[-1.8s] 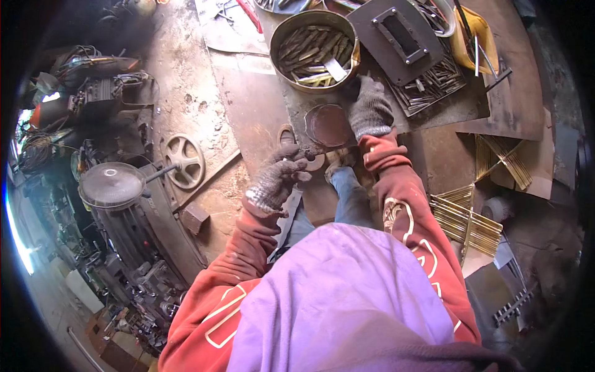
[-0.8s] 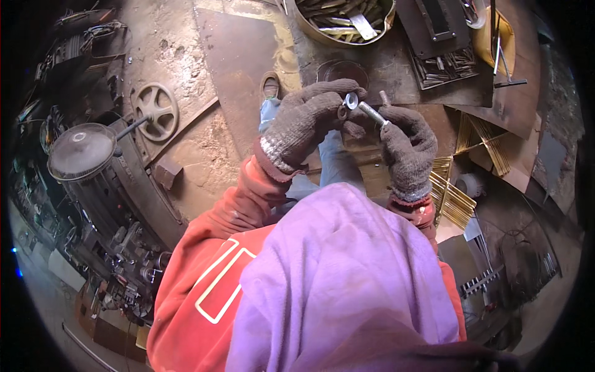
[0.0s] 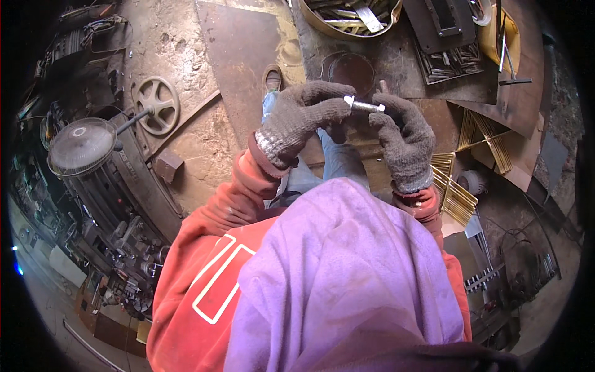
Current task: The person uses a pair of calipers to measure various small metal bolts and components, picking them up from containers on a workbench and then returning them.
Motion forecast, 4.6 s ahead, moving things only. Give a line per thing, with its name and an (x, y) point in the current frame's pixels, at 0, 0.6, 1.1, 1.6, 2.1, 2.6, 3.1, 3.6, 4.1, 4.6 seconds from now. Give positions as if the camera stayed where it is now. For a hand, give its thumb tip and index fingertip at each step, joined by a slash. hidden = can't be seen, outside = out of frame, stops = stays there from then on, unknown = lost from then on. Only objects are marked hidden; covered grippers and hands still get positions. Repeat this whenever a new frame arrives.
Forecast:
silver double-ring metal fitting: (350, 101) (352, 105) (348, 108) (351, 109) (356, 103) (353, 108) (334, 98) (329, 87) (338, 96) (308, 13)
shiny silver hex bolt: (368, 107) (365, 113) (365, 117) (362, 117) (354, 145) (372, 141) (364, 110) hidden hidden hidden
rusty hex bolt: (384, 87) (372, 104) (382, 98) (382, 98) (364, 113) (361, 118) (372, 102) (345, 92) (356, 99) (329, 19)
left hand: (344, 107)/(348, 95) (349, 111)/(352, 98) (346, 111)/(348, 103) (344, 112)/(348, 108) (348, 103)/(353, 97) (354, 117)/(357, 105) (338, 101)/(338, 96) (338, 93)/(337, 86) (335, 93)/(339, 84) (293, 12)/(301, 23)
right hand: (376, 118)/(379, 100) (377, 116)/(373, 114) (368, 129)/(374, 114) (371, 128)/(374, 117) (367, 149)/(361, 130) (373, 154)/(365, 129) (371, 125)/(375, 105) (357, 114)/(363, 82) (367, 109)/(370, 95) (342, 17)/(343, 24)

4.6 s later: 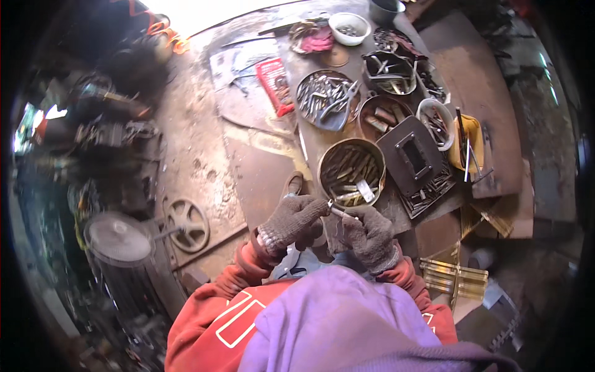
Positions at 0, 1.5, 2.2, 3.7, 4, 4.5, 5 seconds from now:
silver double-ring metal fitting: (329, 206) (384, 132) (354, 164) (407, 148) (402, 152) (431, 113) (422, 103)
rusty hex bolt: (342, 214) (397, 137) (356, 185) hidden hidden (431, 116) (422, 106)
left hand: (321, 207)/(325, 211) (381, 132)/(380, 136) (342, 173)/(354, 172) (420, 99)/(421, 102) (430, 106)/(431, 101) (419, 81)/(421, 80) (411, 87)/(411, 88)
right hand: (349, 215)/(350, 214) (395, 143)/(403, 133) (359, 193)/(366, 186) (404, 148)/(396, 148) (401, 152)/(393, 147) (430, 113)/(428, 116) (421, 104)/(421, 105)

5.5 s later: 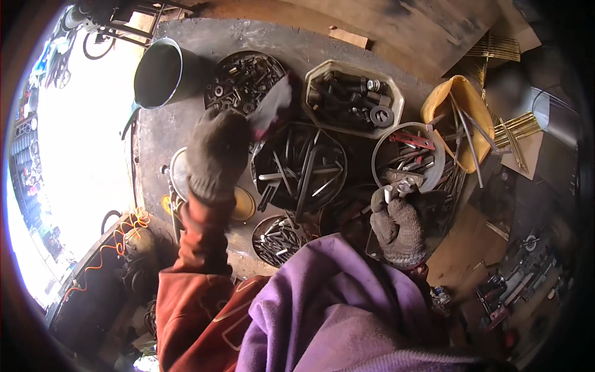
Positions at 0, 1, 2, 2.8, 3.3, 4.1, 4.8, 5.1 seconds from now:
silver double-ring metal fitting: (403, 187) (438, 195) (410, 182) (385, 170) (388, 163) (380, 145) (360, 159) (362, 164)
shiny silver hex bolt: (388, 194) (411, 178) hidden hidden hidden hidden hidden hidden
dark steel bolt: hidden hidden (372, 172) (361, 149) (365, 142) (361, 133) (354, 139) (354, 144)
pink and black rag: (270, 110) (254, 153) stops
left hand: (248, 135)/(250, 127) (383, 113)/(377, 99) (362, 175)/(377, 155) (355, 150)/(365, 137) (352, 119)/(356, 142) (347, 129)/(360, 129) (340, 132)/(352, 142) (339, 132)/(353, 136)
right hand: (395, 200)/(380, 197) (416, 198)/(411, 167) (373, 184)/(379, 167) (363, 173)/(368, 148) (360, 163)/(369, 134) (370, 143)/(372, 121) (375, 151)/(363, 128) (368, 158)/(361, 133)

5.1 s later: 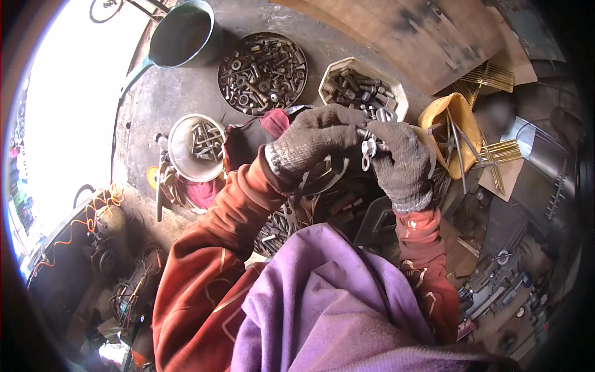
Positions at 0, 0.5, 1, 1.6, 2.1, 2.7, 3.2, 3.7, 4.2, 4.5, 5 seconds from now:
silver double-ring metal fitting: (368, 153) (427, 150) (415, 259) (390, 319) (382, 321) (390, 317) (379, 299) (375, 291) hidden hidden hidden
shiny silver hex bolt: hidden hidden hidden hidden hidden (375, 330) (375, 322) (374, 312) hidden hidden hidden
rusty hex bolt: hidden (419, 166) hidden hidden hidden hidden hidden (367, 299) (374, 300) (373, 294) (370, 291)
dark steel bolt: (364, 134) (391, 146) (386, 252) (364, 318) (367, 320) (370, 322) (359, 298) hidden hidden hidden hidden
left hand: (354, 121)/(364, 127) (342, 131)/(370, 122) (362, 256)/(380, 233) (352, 345)/(365, 334) (355, 344)/(361, 334) (364, 327)/(365, 323) (352, 280)/(347, 279) (366, 296)/(374, 285) (370, 292)/(373, 286) (370, 286)/(372, 280) (370, 283)/(370, 281)
right hand: (372, 150)/(372, 125) (395, 167)/(401, 144) (397, 264)/(407, 250) (371, 322)/(376, 315) (367, 326)/(371, 319) (388, 319)/(373, 319) (362, 304)/(365, 297) (378, 299)/(368, 295) (375, 306)/(376, 295) (369, 298)/(370, 293) (368, 294)/(370, 289)

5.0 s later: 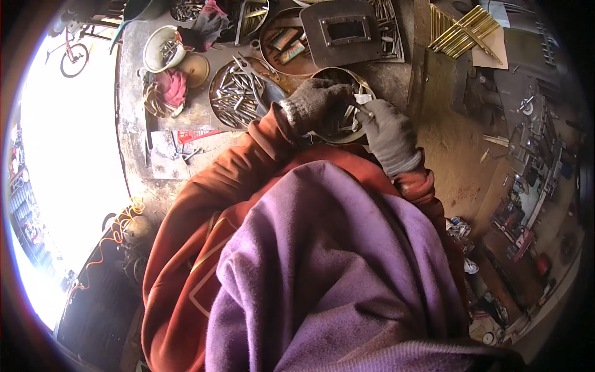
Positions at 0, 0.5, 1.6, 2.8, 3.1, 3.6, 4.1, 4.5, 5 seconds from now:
silver double-ring metal fitting: hidden (371, 89) (363, 99) hidden hidden hidden (341, 81) stops
rusty hex bolt: (363, 110) (379, 100) (373, 112) (381, 106) (370, 108) (371, 114) (355, 137) (358, 145) (365, 147)
left hand: (350, 89)/(355, 98) (302, 50)/(350, 70) (364, 110)/(373, 94) (337, 101)/(347, 94) (355, 112)/(363, 89) (345, 109)/(352, 101) (337, 134)/(343, 126) (345, 148)/(350, 140) (357, 152)/(363, 135)
right hand: (361, 111)/(363, 110) (385, 104)/(381, 104) (385, 102)/(377, 106) (381, 111)/(389, 100) (375, 114)/(381, 102) (373, 122)/(379, 108) (357, 145)/(361, 133) (364, 152)/(369, 147) (376, 149)/(374, 152)

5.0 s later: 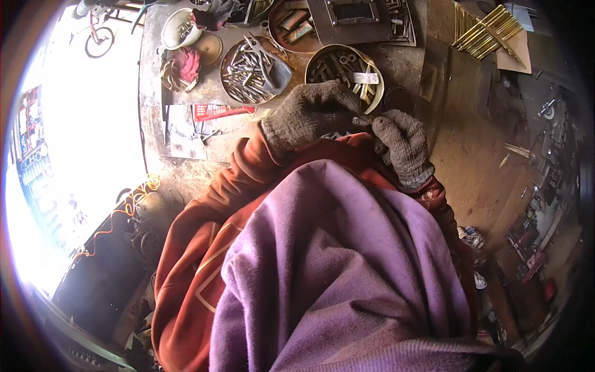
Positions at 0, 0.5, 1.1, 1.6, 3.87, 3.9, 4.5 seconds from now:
rusty hex bolt: (364, 122) (375, 113) (373, 121) hidden outside outside hidden
left hand: (351, 122)/(360, 106) (358, 103)/(366, 96) (362, 135)/(375, 116) (368, 120)/(375, 106) outside outside (347, 129)/(352, 116)
right hand: (376, 124)/(375, 128) (386, 119)/(386, 118) (388, 121)/(386, 118) (397, 117)/(384, 123) outside/(363, 2) outside/(369, 5) (387, 132)/(387, 126)

